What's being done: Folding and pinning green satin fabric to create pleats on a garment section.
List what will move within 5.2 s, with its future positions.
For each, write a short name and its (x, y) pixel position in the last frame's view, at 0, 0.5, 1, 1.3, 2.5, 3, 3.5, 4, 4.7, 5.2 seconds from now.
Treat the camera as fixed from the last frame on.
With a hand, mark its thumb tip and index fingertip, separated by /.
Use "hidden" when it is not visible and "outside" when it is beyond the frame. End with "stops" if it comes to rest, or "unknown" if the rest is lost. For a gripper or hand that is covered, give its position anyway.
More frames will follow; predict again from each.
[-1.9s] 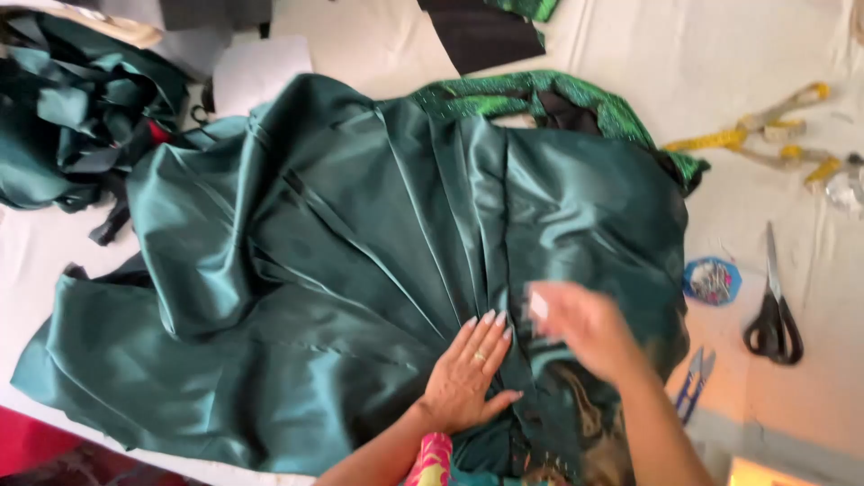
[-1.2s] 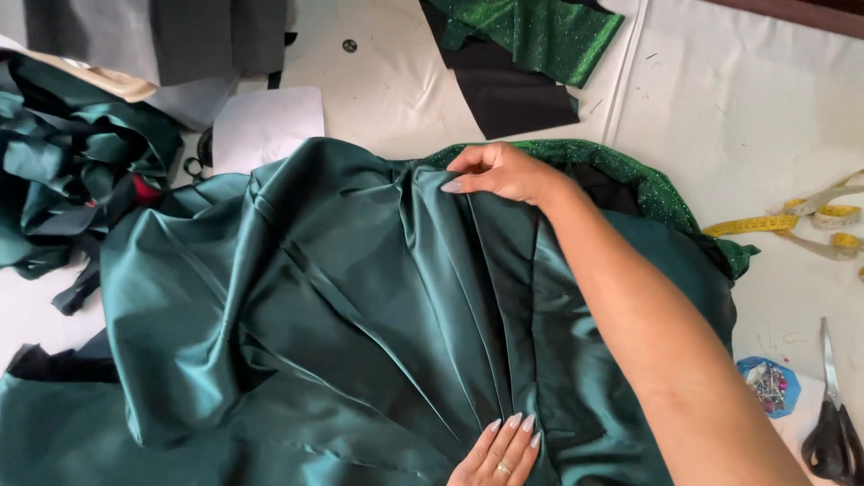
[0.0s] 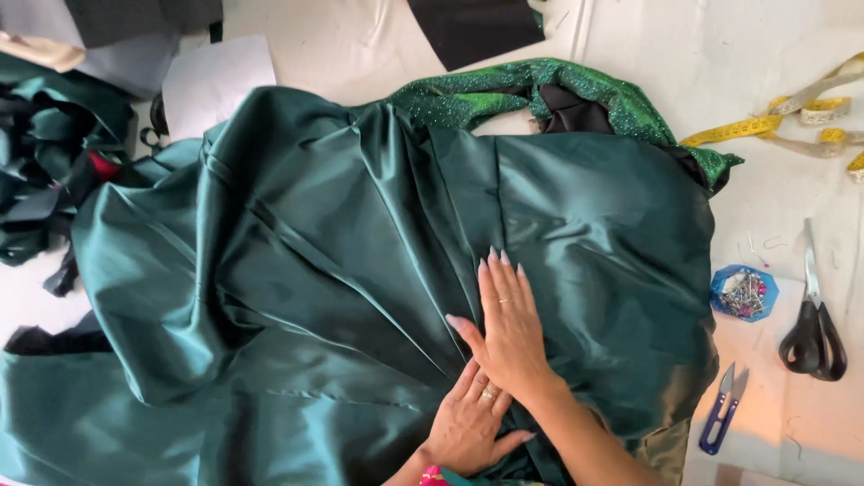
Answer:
dark green satin garment: (378, 304) (385, 309) (395, 296) (404, 298) (411, 326) (403, 325) (400, 326) (402, 317) (402, 309) (406, 320)
left hand: (536, 435)/(522, 365) (339, 138)/(262, 72) (189, 121)/(190, 109) (511, 221)/(499, 168) (533, 464)/(527, 411) (509, 451)/(516, 414) (518, 370)/(518, 331) (529, 376)/(506, 305) unknown
right hand: (451, 317)/(481, 263) (442, 329)/(479, 267) (445, 326)/(480, 263) (445, 326)/(481, 264) (552, 467)/(564, 447) (528, 476)/(555, 453) (550, 456)/(560, 451) (565, 448)/(570, 452) (559, 459)/(577, 446) (536, 455)/(542, 446)

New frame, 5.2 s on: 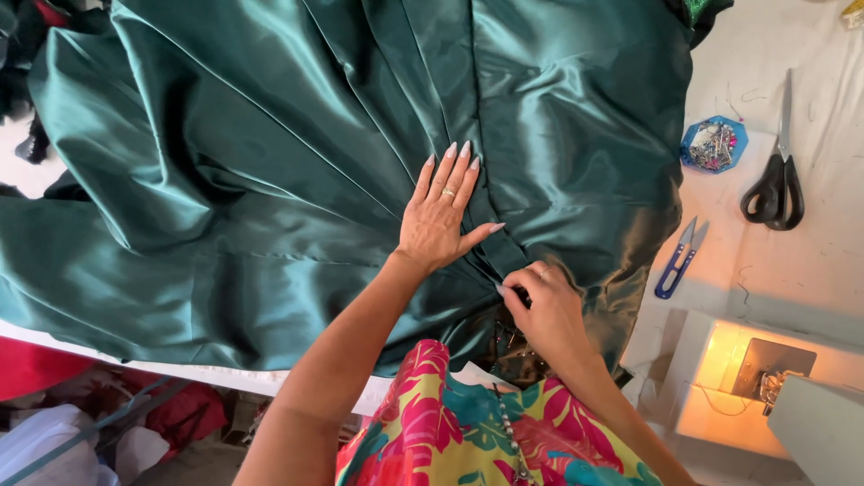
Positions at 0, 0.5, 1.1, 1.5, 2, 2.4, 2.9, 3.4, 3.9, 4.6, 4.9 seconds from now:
left hand: (504, 227)/(478, 157) (503, 227)/(478, 158) (502, 247)/(487, 191) (495, 369)/(477, 345) (502, 352)/(489, 343) (490, 329)/(484, 330) (495, 337)/(489, 329) (456, 341)/(452, 338) (455, 295)/(459, 290) (479, 309)/(481, 285) (480, 312)/(482, 286)

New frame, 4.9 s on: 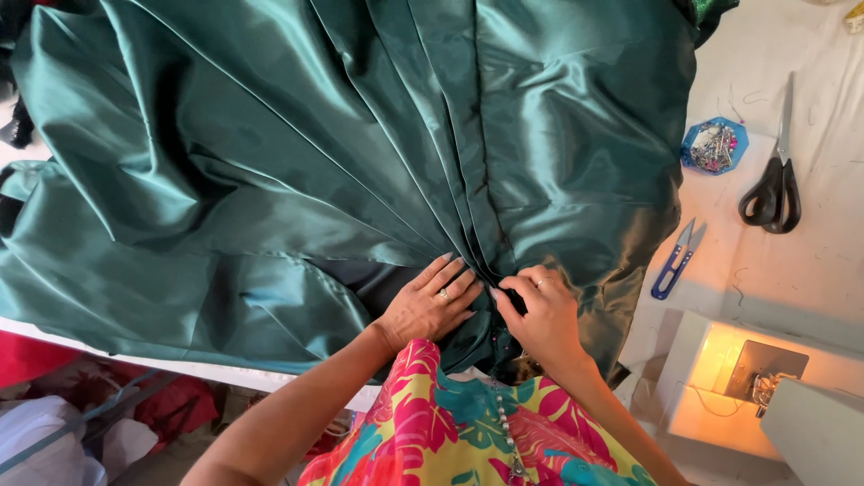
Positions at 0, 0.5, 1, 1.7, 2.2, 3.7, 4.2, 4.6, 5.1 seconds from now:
left hand: (478, 311)/(481, 285) (475, 312)/(483, 285) (474, 311)/(487, 289) (470, 309)/(492, 292) (471, 308)/(496, 299) (477, 315)/(497, 305) (479, 315)/(500, 309) (476, 310)/(500, 307) (474, 311)/(493, 305)

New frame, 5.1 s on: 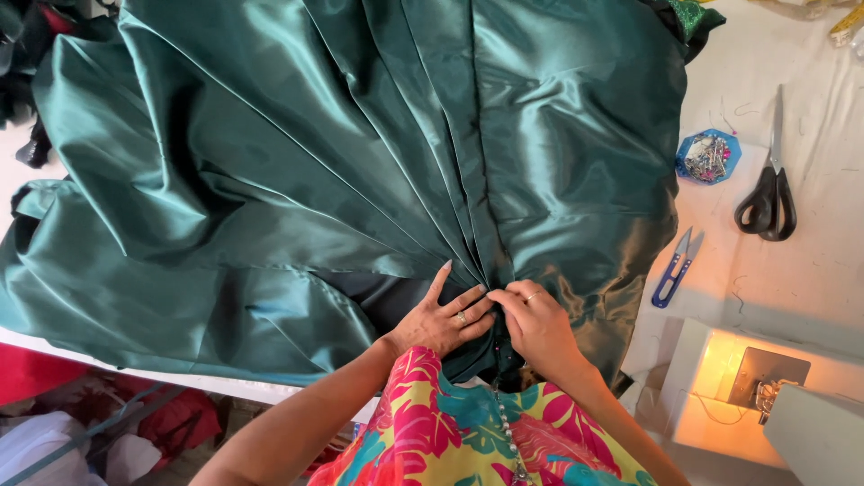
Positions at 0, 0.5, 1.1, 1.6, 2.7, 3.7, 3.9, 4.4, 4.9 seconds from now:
left hand: (476, 321)/(494, 315) (476, 323)/(492, 316) (489, 338)/(499, 270) (483, 305)/(480, 255) (495, 321)/(502, 269) (476, 296)/(472, 265) (474, 292)/(473, 260) (473, 300)/(478, 264) (472, 304)/(482, 262)

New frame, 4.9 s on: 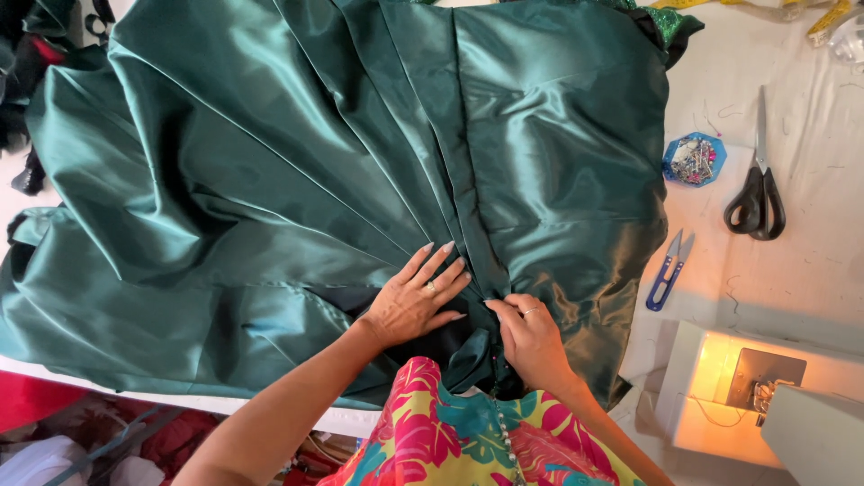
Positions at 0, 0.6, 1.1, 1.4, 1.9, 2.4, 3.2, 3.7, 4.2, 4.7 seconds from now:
dark green satin garment: (367, 196) (366, 197) (365, 197) (366, 197) (365, 198) (353, 200) (344, 175) (347, 161) (355, 171) (358, 177)
left hand: (465, 314)/(473, 273) (467, 315)/(469, 272) (468, 327)/(474, 271) (470, 333)/(479, 275) (486, 356)/(500, 288) (480, 358)/(503, 296) (473, 346)/(500, 288) (462, 311)/(496, 282) (471, 344)/(496, 287) (480, 345)/(502, 287)
right hand: (507, 313)/(489, 302) (505, 313)/(489, 302) (506, 312)/(489, 301) (508, 315)/(490, 303) (508, 317)/(491, 307) (521, 337)/(511, 322) (363, 14)/outside outside (377, 166)/(413, 96) (439, 164)/(449, 118)

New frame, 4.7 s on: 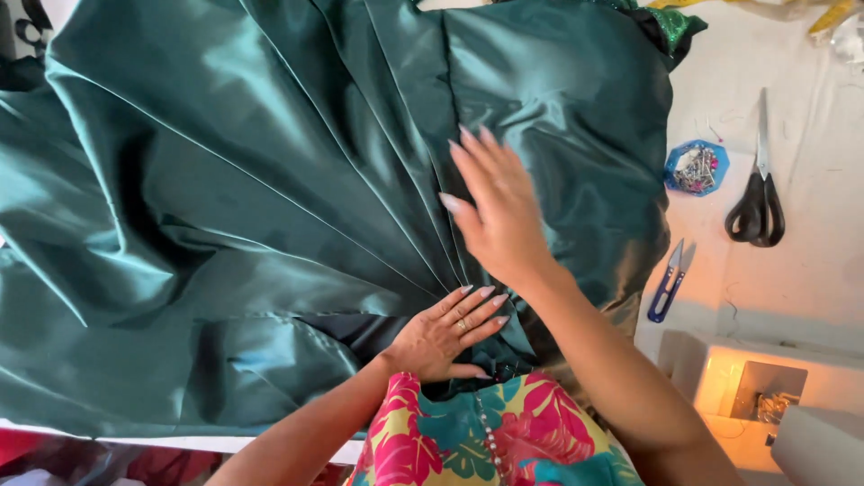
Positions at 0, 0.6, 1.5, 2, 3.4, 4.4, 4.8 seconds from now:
dark green satin garment: (351, 209) (364, 224) (352, 230) (351, 230) (357, 233) (358, 229) (353, 235)
left hand: (488, 379)/(509, 317) (497, 389)/(512, 322) (497, 389)/(507, 318) (495, 390)/(508, 325) (486, 373)/(496, 343) stops
right hand: (442, 197)/(452, 147) (526, 339)/(539, 323) (538, 332)/(540, 320) (506, 347)/(511, 329) (508, 350)/(501, 328) (509, 355)/(506, 343) (519, 356)/(508, 338)

